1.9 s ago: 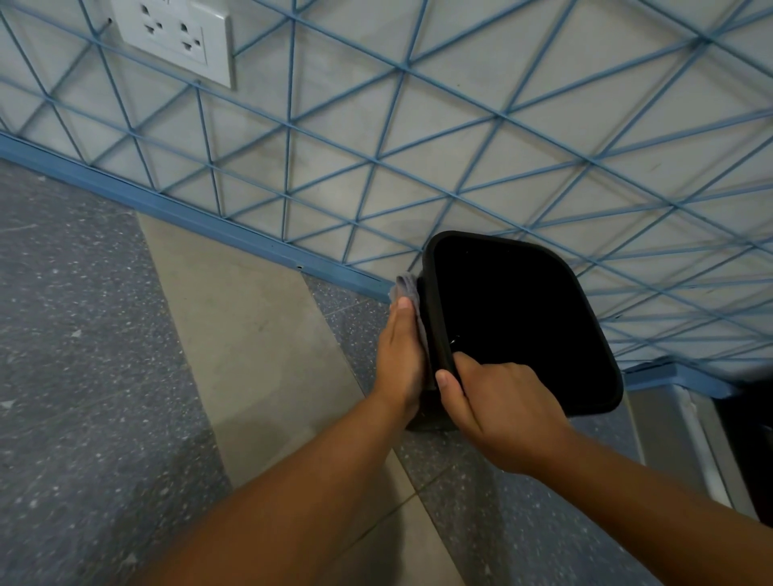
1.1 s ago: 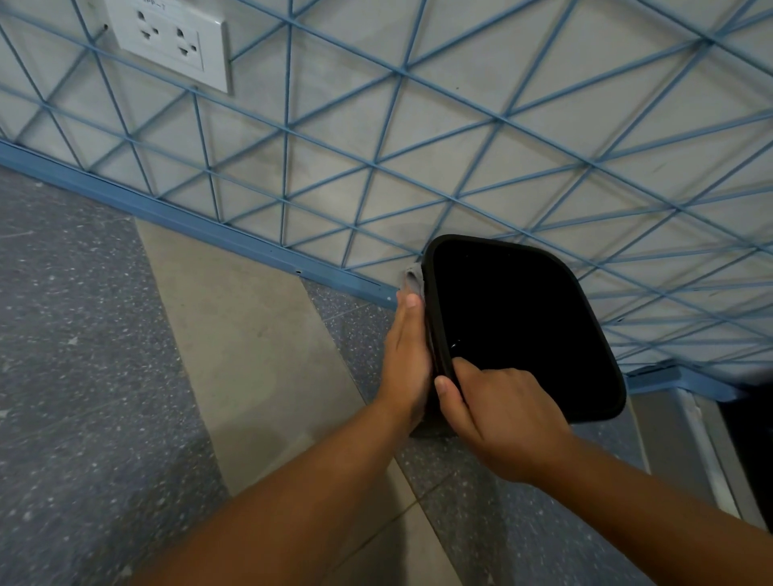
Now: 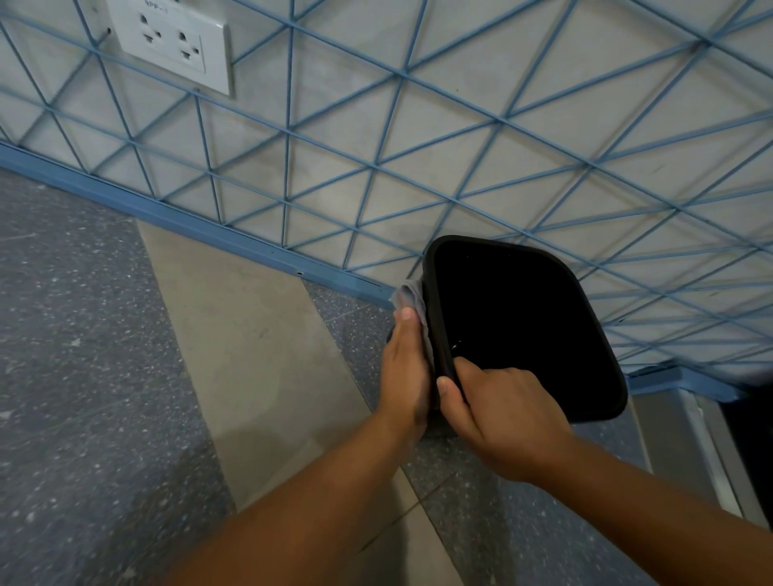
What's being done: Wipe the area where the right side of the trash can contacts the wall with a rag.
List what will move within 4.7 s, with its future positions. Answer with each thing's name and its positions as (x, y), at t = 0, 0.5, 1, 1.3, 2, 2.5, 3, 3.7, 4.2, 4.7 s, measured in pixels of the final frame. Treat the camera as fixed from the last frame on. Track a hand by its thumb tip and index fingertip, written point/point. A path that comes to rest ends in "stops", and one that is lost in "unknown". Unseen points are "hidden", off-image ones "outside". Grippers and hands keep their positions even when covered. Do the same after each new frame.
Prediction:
grey rag: (418, 314) (416, 307) (417, 298) (417, 288) (415, 301) (416, 302) (415, 300) (414, 293) (412, 314) (422, 340)
left hand: (409, 305)/(425, 298) (416, 311)/(426, 300) (411, 293)/(418, 282) (412, 287)/(416, 277) (418, 312)/(421, 295) (413, 304)/(416, 287) (411, 297)/(415, 284) (417, 305)/(421, 290) (416, 323)/(418, 305) (426, 355)/(428, 338)

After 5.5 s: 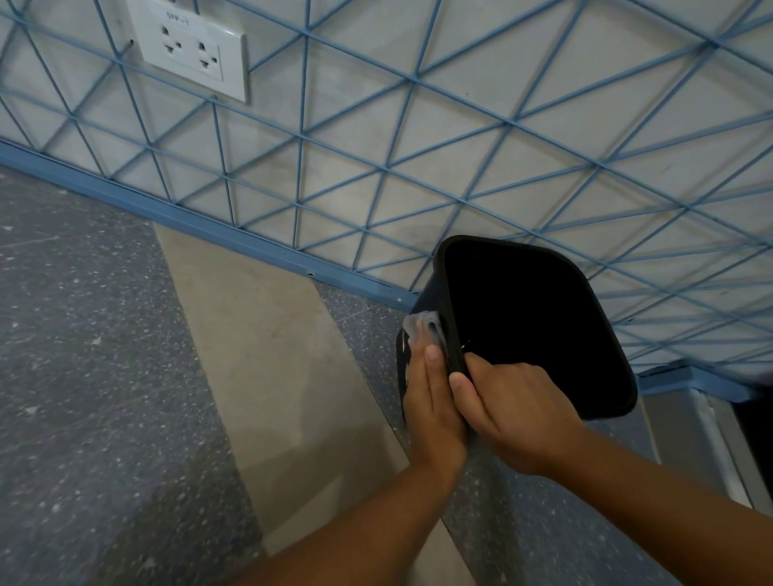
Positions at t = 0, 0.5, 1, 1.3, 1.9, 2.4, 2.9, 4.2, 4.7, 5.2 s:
black trash can: (521, 331) (510, 334) (506, 326) (506, 320) (507, 323) (511, 324) stops
grey rag: (430, 333) (384, 396) (414, 339) (411, 327) (403, 336) (409, 335) (404, 326) (402, 328) (407, 319) (399, 329)
left hand: (435, 336)/(433, 327) (367, 379)/(377, 382) (403, 322)/(393, 310) (411, 312)/(416, 316) (398, 325)/(413, 329) (412, 338)/(424, 337) (409, 332)/(418, 332) (402, 331)/(415, 334) (406, 314)/(422, 314) (401, 330)/(421, 334)
right hand: (453, 371)/(455, 381) (454, 378)/(470, 395) (442, 391)/(467, 407) (441, 386)/(456, 391) (443, 386)/(461, 398) (444, 384)/(461, 398) (442, 385)/(457, 396) (442, 384)/(455, 390) stops

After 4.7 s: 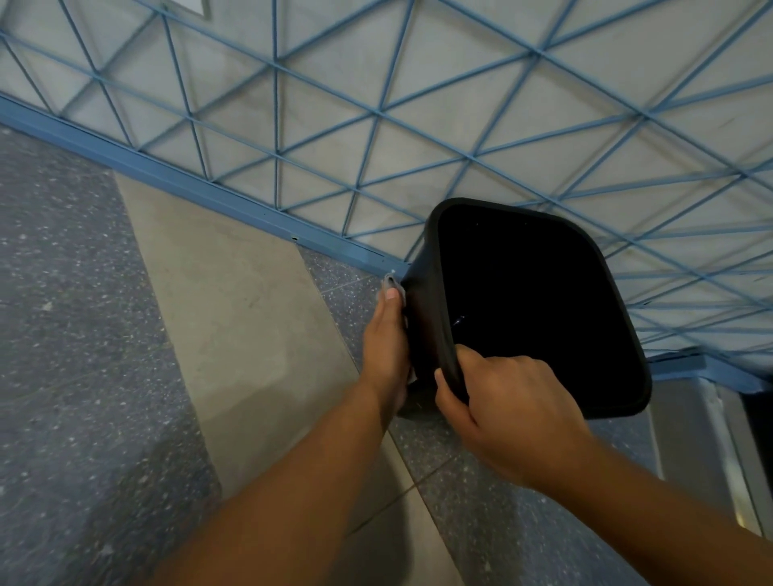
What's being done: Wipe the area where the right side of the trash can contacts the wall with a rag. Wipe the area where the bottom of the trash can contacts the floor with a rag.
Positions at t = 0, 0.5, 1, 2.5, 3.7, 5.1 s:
black trash can: (524, 309) (523, 309) (524, 309) (522, 310) (506, 316) (517, 318)
grey rag: (399, 294) (390, 303) (399, 307) (399, 293) (377, 378) (429, 357)
left hand: (397, 288)/(416, 288) (391, 305)/(415, 309) (397, 296)/(415, 292) (397, 290)/(415, 295) (364, 326)/(398, 334) (412, 304)/(435, 310)
right hand: (432, 380)/(447, 384) (429, 373)/(444, 381) (429, 374)/(446, 379) (432, 378)/(445, 384) (430, 366)/(450, 380) (427, 345)/(435, 369)

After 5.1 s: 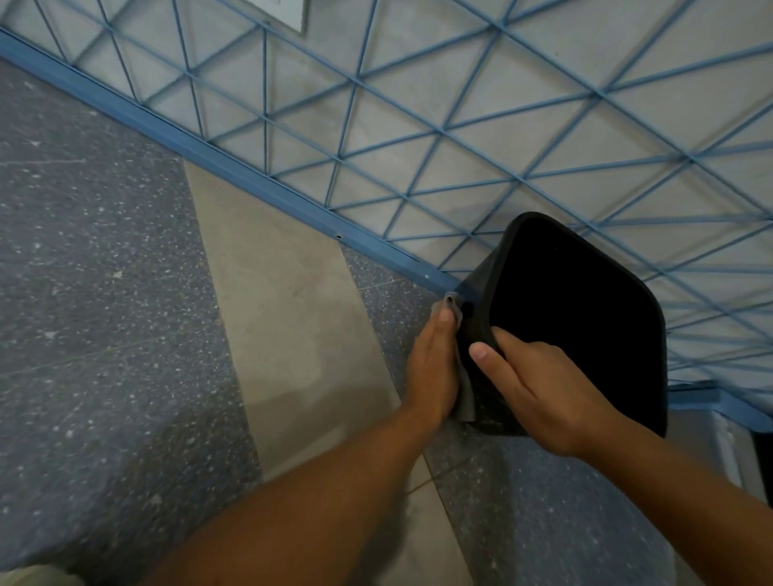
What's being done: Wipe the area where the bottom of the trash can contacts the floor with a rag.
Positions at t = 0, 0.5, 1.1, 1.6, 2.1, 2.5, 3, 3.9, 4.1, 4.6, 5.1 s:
black trash can: (563, 329) (565, 331) (569, 335) (560, 336) (548, 345) (546, 340) (564, 352) (563, 338) (559, 341) (565, 343) (567, 345)
grey rag: (461, 360) (459, 327) (463, 360) (439, 374) (396, 369) (442, 361) (454, 355) (462, 339) (450, 293) (471, 334) (468, 325)
left hand: (453, 309)/(470, 318) (450, 304)/(472, 315) (445, 319)/(465, 317) (426, 328)/(440, 332) (380, 320)/(399, 323) (422, 332)/(428, 310) (436, 308)/(437, 280) (438, 281)/(469, 278) (443, 291)/(449, 275) (449, 278)/(467, 279) (446, 273)/(469, 277)
right hand: (479, 344)/(478, 368) (481, 341)/(480, 362) (486, 344)/(483, 364) (487, 341)/(492, 372) (484, 331)/(497, 368) (478, 330)/(454, 325) (504, 381)/(489, 387) (500, 377)/(488, 379) (500, 379)/(490, 382) (502, 378)/(499, 394) (503, 375)/(500, 392)

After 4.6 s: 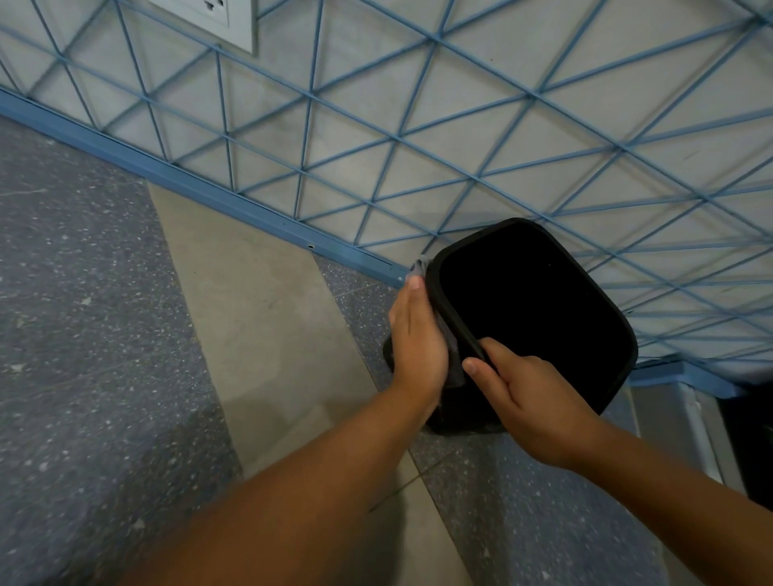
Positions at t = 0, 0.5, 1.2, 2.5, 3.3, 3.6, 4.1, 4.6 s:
grey rag: (442, 327) (439, 320) (440, 339) (432, 327) (411, 349) (410, 346) (407, 352) (417, 358)
left hand: (415, 275)/(434, 276) (412, 272)/(436, 273) (408, 287)/(440, 290) (413, 276)/(441, 279) (393, 296)/(410, 305) (385, 309)/(397, 314) (387, 306)/(398, 312) (390, 311)/(396, 311)

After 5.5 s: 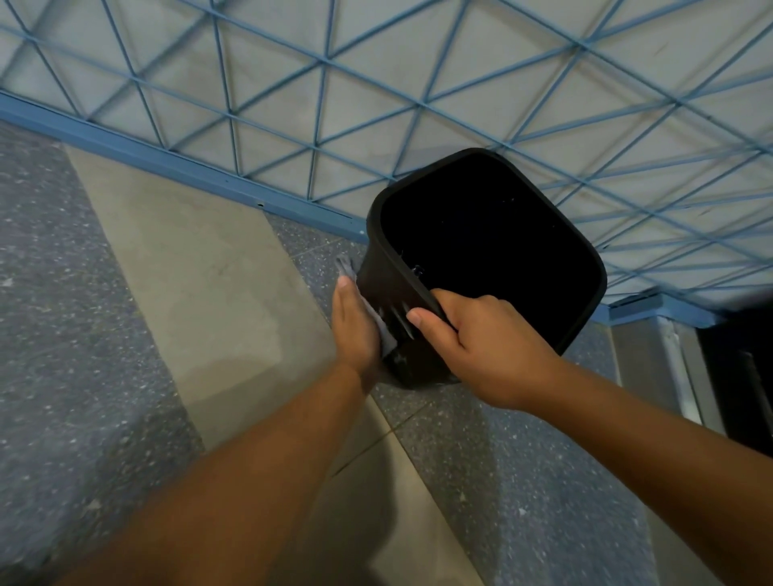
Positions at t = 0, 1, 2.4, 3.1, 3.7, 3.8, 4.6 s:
black trash can: (481, 266) (481, 266) (480, 265) (483, 266) (481, 266) (481, 266) (462, 270)
grey rag: (376, 313) (370, 306) (368, 309) (373, 306) (374, 304) (370, 307) (305, 304)
left hand: (338, 275)/(359, 265) (338, 268)/(364, 266) (344, 263)/(377, 264) (348, 256)/(372, 258) (351, 252)/(378, 256) (358, 263)/(378, 264) (285, 257)/(318, 265)
right hand: (412, 306)/(427, 327) (412, 306)/(425, 326) (413, 306)/(429, 328) (413, 308)/(424, 326) (413, 308)/(420, 321) (414, 308)/(423, 324) (394, 258)/(404, 299)

